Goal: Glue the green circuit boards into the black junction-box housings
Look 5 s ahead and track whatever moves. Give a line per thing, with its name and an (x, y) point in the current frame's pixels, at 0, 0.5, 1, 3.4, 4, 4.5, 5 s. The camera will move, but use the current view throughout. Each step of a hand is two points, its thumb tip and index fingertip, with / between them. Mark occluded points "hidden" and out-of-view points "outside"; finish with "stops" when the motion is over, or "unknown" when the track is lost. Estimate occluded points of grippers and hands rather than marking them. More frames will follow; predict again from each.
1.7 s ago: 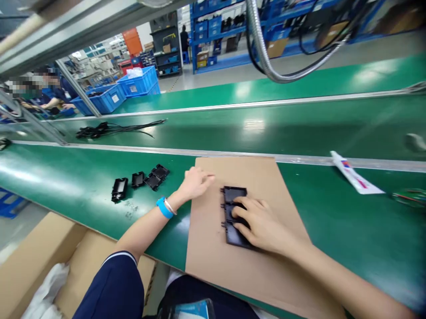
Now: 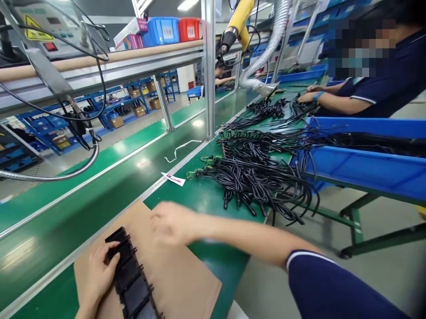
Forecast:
black junction-box housing: (122, 255) (130, 249) (99, 315) stops
black junction-box housing: (116, 239) (123, 237) (98, 293) stops
green circuit board with cables: hidden hidden hidden (142, 317) (129, 296) (120, 278) (112, 291)
left hand: (164, 245)/(165, 239) (169, 223)/(168, 222) (256, 160)/(257, 163) outside (136, 305)/outside (140, 276)/(141, 282) (135, 293)/(137, 302)
right hand: (201, 238)/(201, 226) (256, 170)/(261, 160) (267, 158)/(270, 156) unknown

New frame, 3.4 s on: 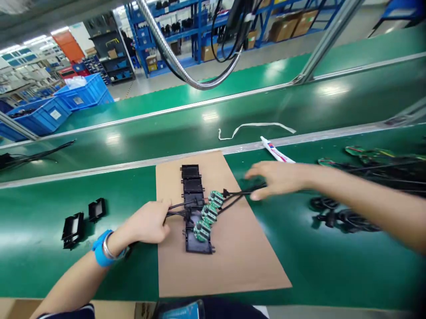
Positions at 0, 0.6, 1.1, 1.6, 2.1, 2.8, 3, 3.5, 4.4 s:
green circuit board with cables: (216, 199) (214, 177) (200, 165) (195, 169) stops
green circuit board with cables: (210, 214) (210, 206) (210, 206) (210, 206) (211, 210) (206, 185) (201, 180) stops
left hand: (207, 217)/(215, 211) (211, 190)/(208, 200) (209, 174)/(207, 177) (205, 181)/(203, 186) (225, 219)/(224, 210) (220, 217)/(221, 212) (215, 209)/(212, 205) (204, 195)/(202, 194) (219, 194)/(223, 180)

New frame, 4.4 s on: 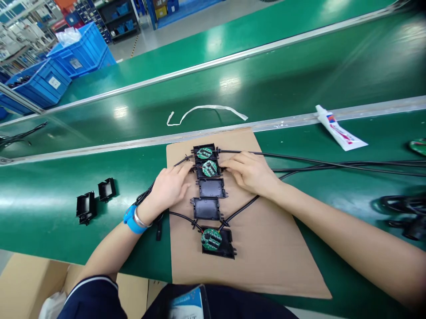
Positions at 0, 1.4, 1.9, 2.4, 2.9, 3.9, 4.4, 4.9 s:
green circuit board with cables: (210, 168) (201, 178) stops
green circuit board with cables: (212, 239) (214, 179) (210, 188) (203, 200) stops
left hand: (231, 179)/(235, 163) (235, 183)/(235, 181) (337, 190)/(342, 170) outside/(401, 143) outside unknown
right hand: (275, 163)/(264, 163) (284, 178)/(284, 179) outside outside unknown

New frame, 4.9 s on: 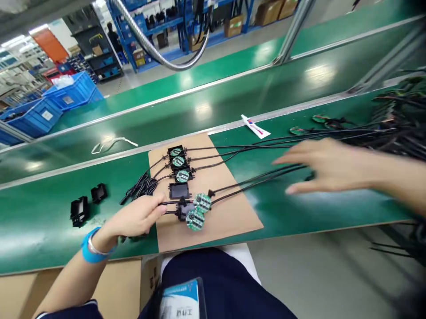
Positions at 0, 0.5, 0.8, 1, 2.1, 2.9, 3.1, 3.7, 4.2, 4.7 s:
green circuit board with cables: (202, 203) (206, 209) (207, 208) (204, 207) (191, 198) (193, 186) stops
green circuit board with cables: (195, 219) (198, 221) (199, 222) (197, 219) (199, 227) (199, 227) (201, 230) (202, 209) (200, 210) (206, 218)
left hand: (212, 202)/(204, 209) (214, 211)/(214, 213) (216, 219)/(217, 220) (215, 221)/(218, 220) (200, 194)/(202, 193) (206, 195)/(205, 195) (222, 229)/(220, 225) (220, 200)/(221, 197) (217, 206)/(218, 199) (234, 185)/(236, 179)
right hand: (300, 186)/(294, 167) (248, 207)/(255, 208) (248, 207)/(254, 208) (245, 205)/(251, 204) (242, 191)/(242, 184) (253, 181)/(253, 184) (262, 215)/(259, 213) (265, 204)/(267, 209) (267, 178)/(263, 177) (276, 121)/(284, 128)

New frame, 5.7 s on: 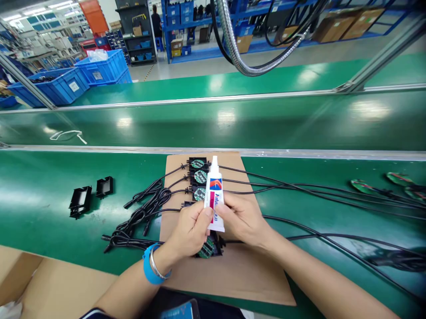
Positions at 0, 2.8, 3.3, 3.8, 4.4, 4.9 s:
green circuit board with cables: (206, 248) (206, 248) (206, 248) (221, 240) (220, 250) (220, 250)
white glue tube: (214, 195) (234, 135) (237, 144) (237, 146) (243, 145) (231, 154)
right hand: (264, 201)/(261, 205) (250, 118)/(252, 133) (255, 133)/(261, 151) (258, 141)/(264, 157) (261, 138)/(267, 153) (255, 155)/(262, 171)

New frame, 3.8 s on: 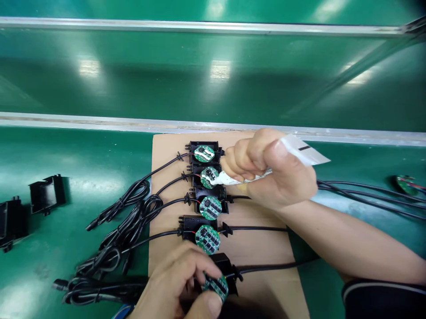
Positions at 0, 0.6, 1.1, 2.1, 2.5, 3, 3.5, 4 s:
white glue tube: (270, 165) (277, 152) (265, 208) (278, 211) (266, 205) (235, 256) (255, 272) (261, 255)
left hand: (261, 287)/(262, 271) (248, 259)/(261, 230) (254, 263)/(262, 232) (256, 262)/(262, 232) (258, 265)/(264, 236) (257, 283)/(267, 266) stops
right hand: (320, 140)/(310, 170) (324, 127)/(312, 158) (319, 194)/(311, 213) (327, 204)/(325, 222) (315, 195)/(314, 212) (289, 250)/(290, 260) (307, 272)/(310, 285) (314, 251)/(313, 266)

